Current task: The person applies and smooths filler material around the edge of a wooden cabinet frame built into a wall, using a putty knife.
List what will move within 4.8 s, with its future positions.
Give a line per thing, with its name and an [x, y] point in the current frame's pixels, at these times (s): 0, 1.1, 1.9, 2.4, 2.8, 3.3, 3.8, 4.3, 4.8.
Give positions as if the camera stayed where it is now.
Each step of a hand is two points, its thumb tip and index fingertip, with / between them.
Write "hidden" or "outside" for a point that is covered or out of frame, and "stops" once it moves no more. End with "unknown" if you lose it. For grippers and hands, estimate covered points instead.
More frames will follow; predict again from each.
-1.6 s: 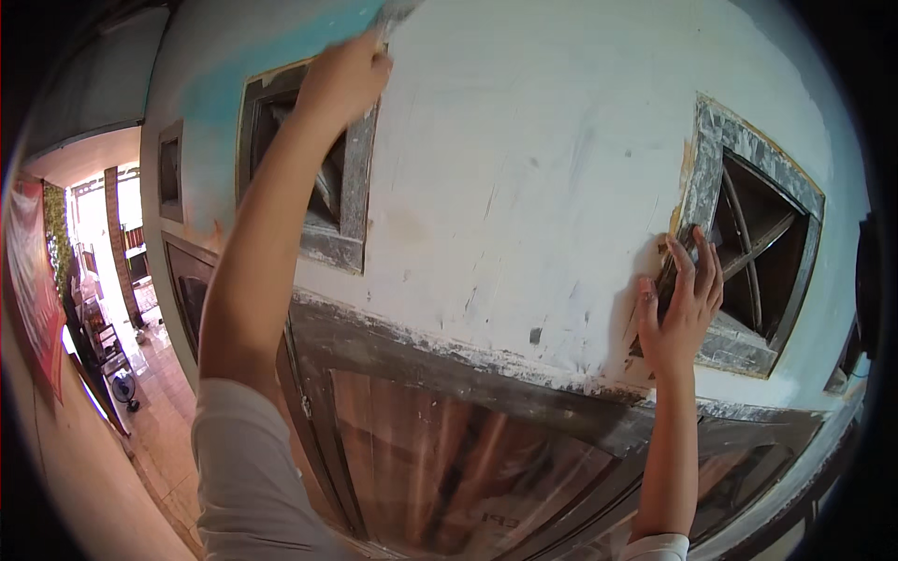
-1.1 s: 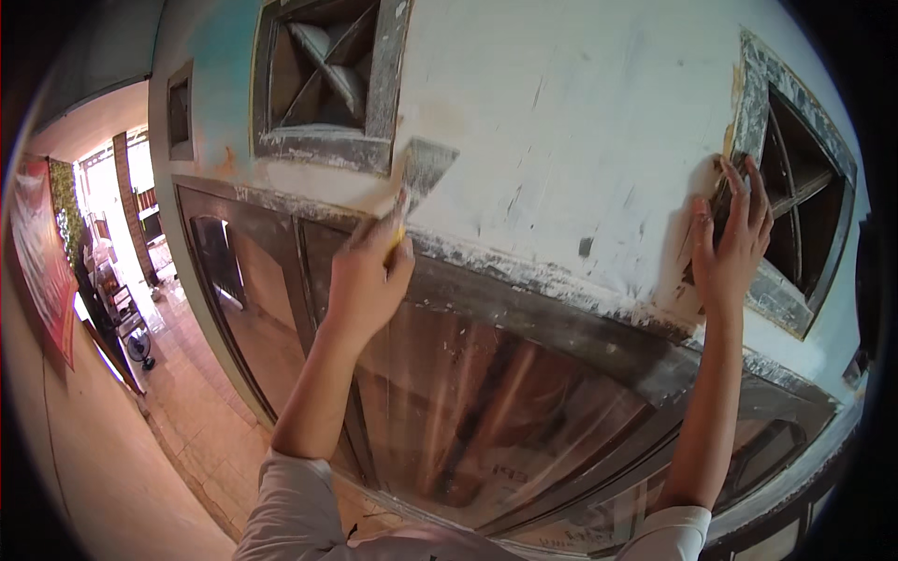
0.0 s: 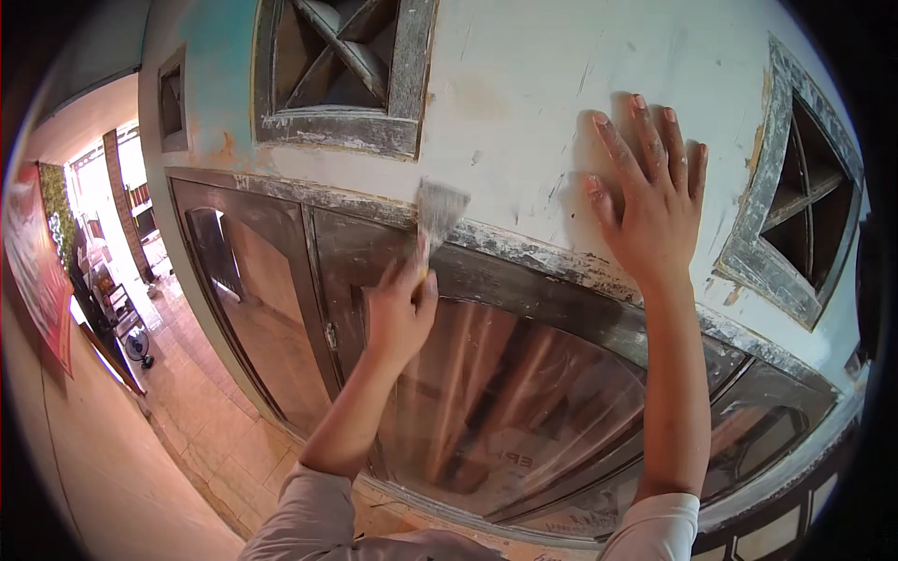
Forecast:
putty knife with yellow handle: [429, 238] [404, 245] [389, 240] [378, 216] [363, 206] [348, 194] [354, 217] [335, 214] [328, 186]
left hand: [424, 274]/[422, 235] [400, 278]/[395, 234] [390, 272]/[382, 230] [378, 258]/[370, 215] [365, 246]/[356, 204] [355, 240]/[345, 201] [356, 253]/[346, 214] [337, 249]/[329, 211] [333, 232]/[323, 191]

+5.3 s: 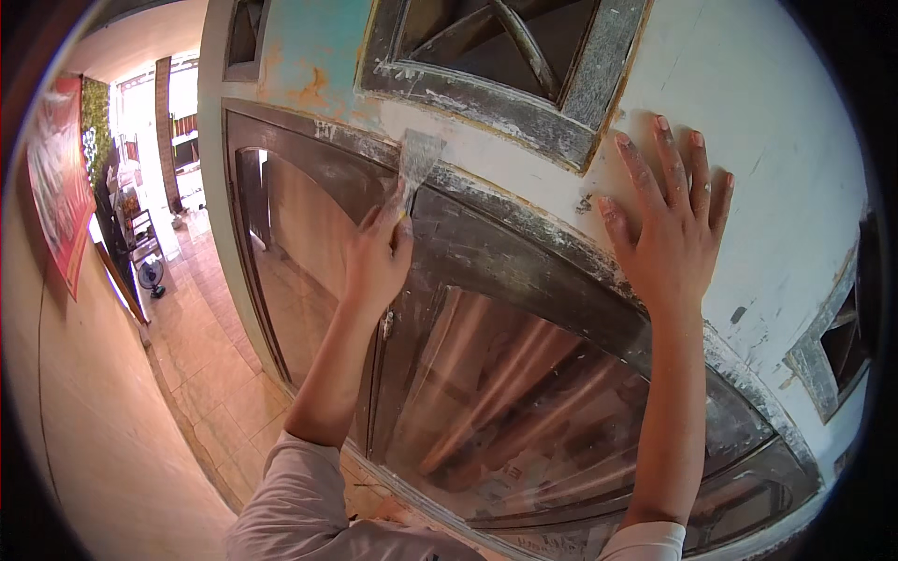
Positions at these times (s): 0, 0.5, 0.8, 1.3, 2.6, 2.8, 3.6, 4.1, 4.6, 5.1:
putty knife with yellow handle: [408, 182] [403, 178] [402, 167] [388, 178] [400, 176] [423, 189] [472, 214] [480, 198] [494, 195] [504, 250]
left hand: [404, 218]/[405, 175] [394, 211]/[395, 169] [390, 209]/[393, 167] [382, 209]/[383, 170] [394, 212]/[396, 176] [412, 229]/[417, 189] [460, 246]/[467, 202] [464, 242]/[476, 196] [474, 247]/[489, 202] [486, 284]/[499, 238]

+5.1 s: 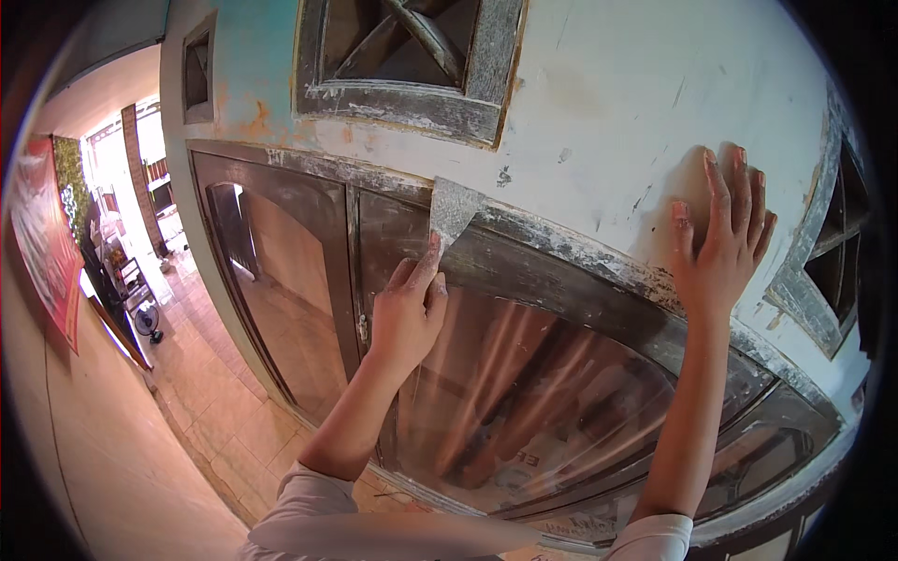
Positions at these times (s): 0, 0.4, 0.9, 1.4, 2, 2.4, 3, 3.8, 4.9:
putty knife with yellow handle: [442, 237] [455, 233] [403, 231] [405, 206] [420, 193] [559, 340] [745, 424] [750, 400] [778, 379]
left hand: [431, 272]/[435, 227] [449, 274]/[451, 222] [405, 269]/[402, 225] [400, 243]/[400, 199] [420, 239]/[420, 191] [546, 379]/[556, 339] [699, 369]/[737, 339] [711, 295]/[728, 263] [704, 293]/[703, 269]
right hand: [682, 201]/[706, 155] [683, 209]/[707, 166] [684, 212]/[707, 169] [686, 212]/[710, 170] [677, 237]/[700, 191] [579, 431]/[599, 383] [730, 464]/[736, 440] [718, 427]/[745, 414] [754, 409]/[775, 396]

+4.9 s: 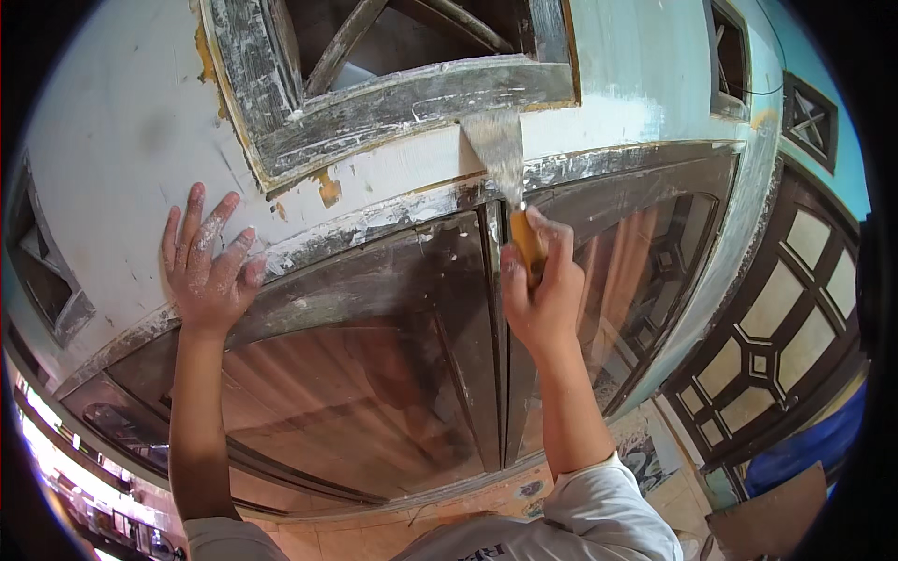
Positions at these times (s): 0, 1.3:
putty knife with yellow handle: [515, 199] [609, 197]
left hand: [251, 252]/[242, 232] [273, 242]/[251, 175]
right hand: [509, 257]/[530, 220] [602, 230]/[613, 217]

